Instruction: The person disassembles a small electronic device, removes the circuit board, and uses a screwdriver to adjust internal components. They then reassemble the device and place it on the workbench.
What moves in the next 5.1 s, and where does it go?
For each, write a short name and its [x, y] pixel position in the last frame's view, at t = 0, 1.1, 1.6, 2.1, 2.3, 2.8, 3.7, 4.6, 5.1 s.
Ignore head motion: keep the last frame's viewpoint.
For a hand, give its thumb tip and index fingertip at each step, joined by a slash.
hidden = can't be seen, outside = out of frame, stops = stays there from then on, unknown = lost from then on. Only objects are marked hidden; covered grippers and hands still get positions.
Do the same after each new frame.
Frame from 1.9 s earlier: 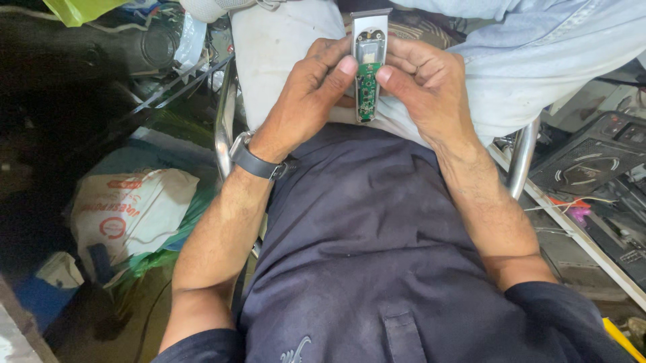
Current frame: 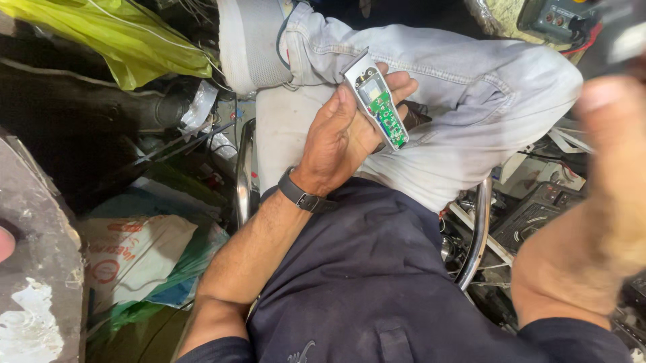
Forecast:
silver hair trimmer body: [376, 101] [380, 109] [377, 109] [381, 107] [375, 112] [369, 116] [353, 130] [363, 121] [364, 121]
black trimmer cover with round button: [618, 45] [399, 116] [396, 116] [395, 116] [390, 117] [376, 124] [355, 140] [365, 132] [367, 128]
left hand: [343, 87]/[384, 65] [360, 101]/[393, 80] [360, 101]/[396, 79] [360, 98]/[391, 83] [355, 97]/[391, 87] [350, 106]/[380, 89] [340, 108]/[359, 109] [359, 104]/[364, 102] [357, 99]/[365, 103]
right hand: [500, 82]/[542, 47] [388, 129]/[408, 103] [388, 130]/[403, 100] [388, 128]/[402, 96] [388, 127]/[399, 98] [369, 136]/[385, 108] [352, 147]/[365, 136] [364, 136]/[361, 123] [386, 146]/[364, 127]

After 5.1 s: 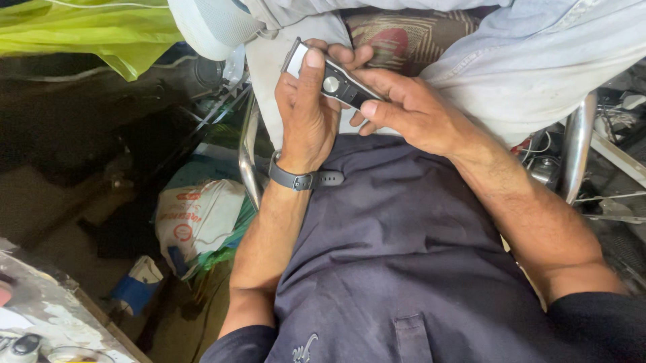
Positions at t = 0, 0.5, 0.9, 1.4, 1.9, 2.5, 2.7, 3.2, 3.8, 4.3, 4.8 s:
silver hair trimmer body: [334, 80] [341, 72] [347, 80] [347, 85] [354, 85] [357, 86] [357, 88] [355, 93] [357, 91] [351, 89] [349, 95]
black trimmer cover with round button: [340, 88] [347, 78] [354, 86] [353, 93] [360, 94] [362, 94] [362, 96] [360, 102] [363, 99] [356, 98] [353, 105]
left hand: [310, 58]/[332, 54] [320, 49]/[355, 50] [330, 56]/[349, 48] [334, 65]/[343, 50] [347, 64]/[351, 50] [354, 67]/[354, 46] [353, 72]/[354, 55] [350, 74]/[352, 49] [355, 71]/[356, 52] [346, 73]/[347, 50] [342, 75]/[366, 59]
right hand: [366, 108]/[345, 82] [372, 95]/[356, 91] [368, 93]/[358, 93] [355, 89]/[352, 95] [359, 83]/[349, 89] [365, 86]/[350, 87] [365, 85]/[351, 89] [358, 93]/[345, 78] [365, 87]/[348, 82] [367, 91]/[346, 77] [353, 97]/[339, 68]

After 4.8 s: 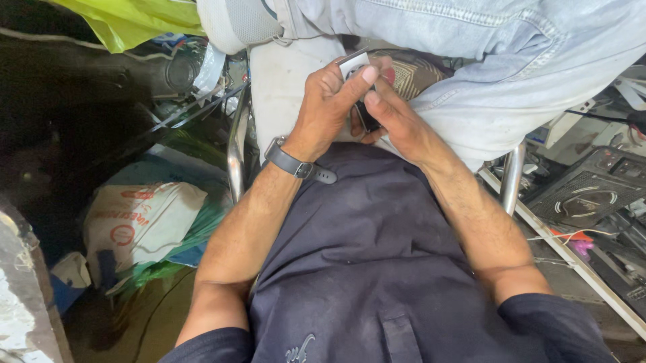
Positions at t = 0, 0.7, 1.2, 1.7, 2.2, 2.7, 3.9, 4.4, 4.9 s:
silver hair trimmer body: [363, 93] [387, 30] [420, 23] [429, 16] [431, 13] [428, 27] [306, 39] [317, 70] [324, 67]
black trimmer cover with round button: [365, 103] [390, 42] [421, 37] [429, 30] [432, 26] [431, 40] [310, 50] [318, 81] [324, 73]
left hand: [370, 69]/[383, 65] outside outside outside outside outside outside/[321, 10] [330, 38]/[334, 46] [349, 40]/[348, 49]
right hand: [372, 92]/[350, 74] [394, 18]/[367, 26] [424, 20]/[401, 2] [432, 8]/[402, 1] [435, 12]/[405, 6] [456, 27]/[410, 25] outside unknown

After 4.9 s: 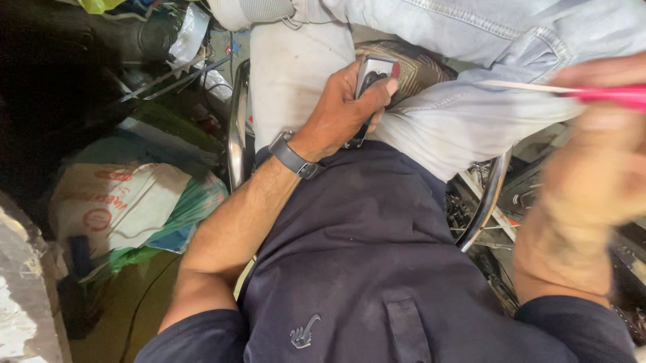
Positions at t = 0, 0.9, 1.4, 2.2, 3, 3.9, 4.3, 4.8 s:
silver hair trimmer body: [365, 103] [358, 114] [360, 111] [364, 108] [363, 108] [360, 116] [362, 117] [359, 109]
black trimmer cover with round button: [364, 109] [359, 119] [361, 116] [363, 113] [362, 113] [358, 123] [361, 123] [358, 115]
pink-handled screwdriver: [585, 94] [387, 123] [389, 126] [394, 119] [397, 117] [440, 131] [424, 126] [404, 105]
left hand: [397, 82]/[391, 88] [380, 103]/[384, 103] [388, 97]/[388, 93] [386, 95]/[390, 88] [384, 97]/[390, 87] [382, 100]/[386, 98] [382, 111]/[392, 95] [375, 94]/[383, 89]
right hand: [545, 73]/[629, 56] [384, 125]/[413, 116] [393, 133]/[408, 130] [402, 126]/[419, 107] [390, 127]/[416, 109] [451, 143]/[482, 124] [431, 130]/[454, 116] [408, 110]/[431, 81]

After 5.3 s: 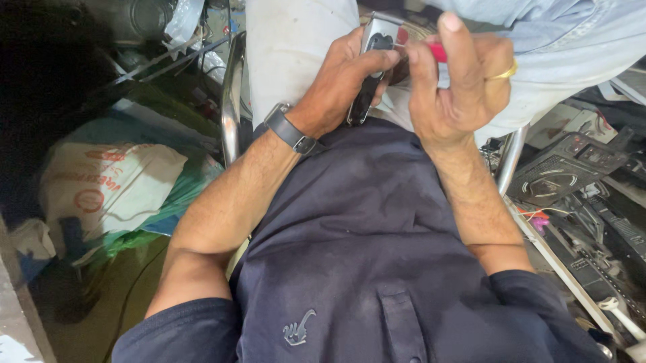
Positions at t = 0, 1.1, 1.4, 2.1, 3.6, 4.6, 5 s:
silver hair trimmer body: [371, 69] [373, 67] [378, 70] [384, 72] stops
black trimmer cover with round button: [370, 77] [372, 75] [378, 77] [387, 79] stops
pink-handled screwdriver: [428, 50] [427, 37] [435, 54] [418, 101] [417, 108] stops
left hand: [392, 54]/[401, 45] [394, 53]/[398, 48] [401, 58]/[404, 47] [396, 99]/[406, 45] [385, 99]/[394, 52] stops
right hand: [420, 49]/[454, 17] [439, 39]/outside [420, 58]/[456, 37] [412, 106]/[436, 99] [414, 119]/[427, 112] [401, 115]/[431, 114] [400, 116]/[429, 115]

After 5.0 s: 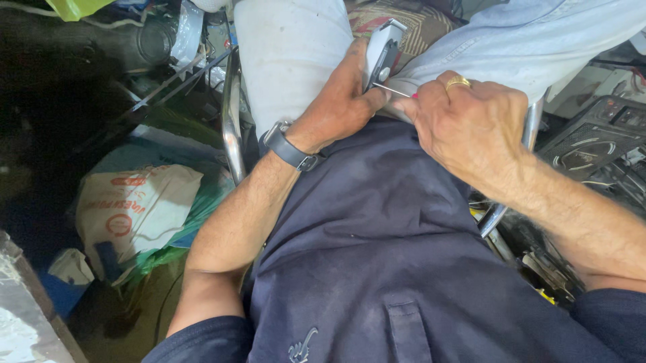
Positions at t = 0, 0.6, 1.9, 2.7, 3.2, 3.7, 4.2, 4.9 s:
silver hair trimmer body: [378, 70] [382, 72] [367, 70] [369, 68] [373, 55] [369, 49] [369, 46] [376, 66]
black trimmer cover with round button: [382, 76] [385, 78] [367, 77] [370, 77] [372, 65] [370, 56] [370, 56] [377, 74]
pink-handled screwdriver: [416, 98] [416, 103] [417, 101] [412, 97] [412, 67] [399, 64] [400, 58] [399, 98]
left hand: [386, 93]/[390, 41] [380, 97]/[386, 40] [337, 21]/[386, 53] [346, 27]/[385, 67] [371, 13]/[389, 36] [367, 10]/[385, 36] [367, 11]/[382, 28] [369, 39]/[384, 59]
right hand: [402, 111]/[433, 106] [406, 117]/[417, 94] [405, 103]/[410, 99] [398, 114]/[422, 97] [405, 87]/[412, 66] [411, 68]/[405, 59] [406, 73]/[409, 59] [400, 111]/[396, 106]

